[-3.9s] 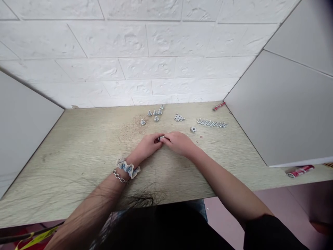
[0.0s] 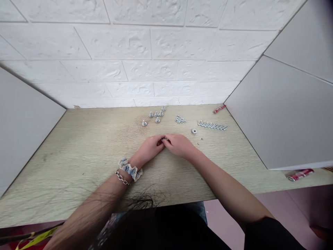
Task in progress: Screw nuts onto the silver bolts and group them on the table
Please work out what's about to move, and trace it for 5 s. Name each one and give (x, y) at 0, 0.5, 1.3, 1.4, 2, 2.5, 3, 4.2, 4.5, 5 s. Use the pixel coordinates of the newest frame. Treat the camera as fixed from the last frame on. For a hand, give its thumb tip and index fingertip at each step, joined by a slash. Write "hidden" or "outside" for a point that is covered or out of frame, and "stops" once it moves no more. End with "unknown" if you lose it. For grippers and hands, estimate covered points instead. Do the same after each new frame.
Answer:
silver bolt with washer and nut: (163, 140) (163, 141) (163, 140) (163, 141) (163, 141) (163, 141) (161, 139) (165, 141) (154, 117) (154, 117)
left hand: (164, 144)/(170, 140) (165, 144)/(169, 142) (165, 144)/(169, 142) (165, 144)/(169, 142) (164, 145)/(169, 142) (164, 145)/(168, 141) (164, 141)/(167, 138) (167, 143)/(163, 128) (160, 136)/(161, 133) (162, 138)/(164, 140)
right hand: (165, 140)/(164, 142) (164, 141)/(164, 143) (164, 141)/(164, 143) (164, 141)/(164, 142) (165, 141)/(165, 143) (164, 141)/(165, 143) (163, 138)/(163, 141) (165, 138)/(170, 147) (174, 130)/(170, 128) (204, 120)/(201, 119)

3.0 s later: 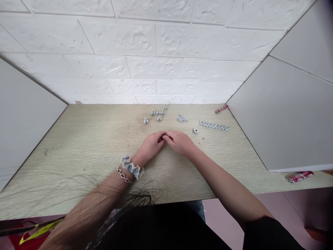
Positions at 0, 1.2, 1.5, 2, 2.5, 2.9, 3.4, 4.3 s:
silver bolt with washer and nut: (163, 137) (166, 139) (156, 115) stops
silver bolt: (201, 122) (201, 122) (201, 122) (201, 123) (195, 121) (192, 121) (193, 121) (162, 132)
left hand: (165, 140)/(169, 136) (169, 141)/(165, 126) (161, 133)/(162, 131) (164, 136)/(165, 139) (166, 138)/(167, 141) (167, 139)/(167, 142) (167, 140)/(168, 142) (165, 131)/(165, 135)
right hand: (164, 137)/(164, 139) (167, 136)/(171, 146) (175, 129)/(172, 126) (206, 119)/(203, 119) (202, 123)/(198, 122) (197, 122)/(195, 121) (194, 122)/(194, 124) (164, 134)/(163, 132)

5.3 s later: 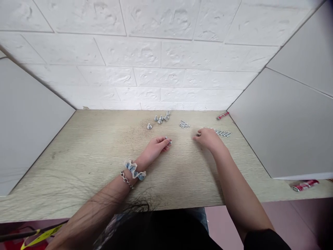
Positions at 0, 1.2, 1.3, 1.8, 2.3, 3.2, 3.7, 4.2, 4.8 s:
silver washer: hidden hidden hidden hidden (196, 133) (174, 133) (173, 135) (171, 138) hidden
left hand: (172, 139)/(171, 145) (174, 144)/(172, 150) (174, 145)/(172, 151) (175, 145)/(173, 151) (175, 145)/(173, 151) (173, 143)/(170, 150) (173, 144)/(172, 151) (173, 143)/(172, 149) (172, 147)/(173, 150)
right hand: (194, 138)/(197, 139) (198, 136)/(197, 139) (199, 136)/(197, 138) (200, 135)/(196, 136) (198, 134)/(195, 134) (174, 136)/(171, 134) (172, 138)/(170, 136) (170, 140)/(168, 139) (169, 143)/(166, 144)

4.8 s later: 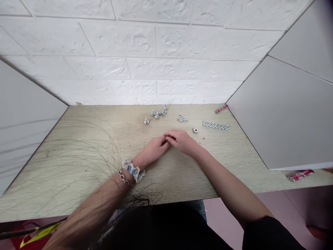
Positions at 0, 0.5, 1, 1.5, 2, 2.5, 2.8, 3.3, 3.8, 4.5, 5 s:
silver bolt: hidden hidden (166, 136) (167, 138) (167, 137) (170, 139) (170, 140) (172, 142) (170, 142) (162, 142) (164, 140)
small silver nut: hidden hidden hidden hidden hidden (179, 120) (177, 127) (172, 133) (173, 127) hidden hidden
left hand: (170, 142)/(171, 146) (169, 140)/(168, 146) (168, 136)/(166, 142) (170, 139)/(169, 132) (170, 139)/(173, 138) (171, 140)/(173, 140) (171, 142)/(173, 142) (171, 143)/(175, 143) (171, 144)/(171, 145) (167, 144)/(173, 144) (169, 144)/(174, 142)
right hand: (167, 138)/(164, 140) (167, 137)/(162, 138) (169, 136)/(161, 134) (168, 134)/(162, 131) (168, 134)/(164, 130) (181, 122)/(179, 121) (177, 128)/(176, 126) (173, 134)/(172, 132) (174, 128)/(172, 129) (163, 143)/(168, 147) (165, 139)/(169, 142)

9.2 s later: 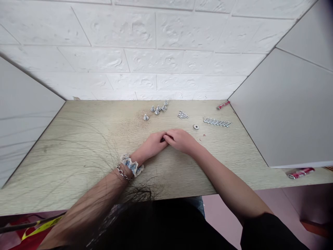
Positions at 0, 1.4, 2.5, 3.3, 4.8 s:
left hand: (168, 140)/(171, 140) (168, 140)/(171, 141) (166, 141)/(172, 142) (166, 142)/(169, 146) (167, 142)/(170, 144)

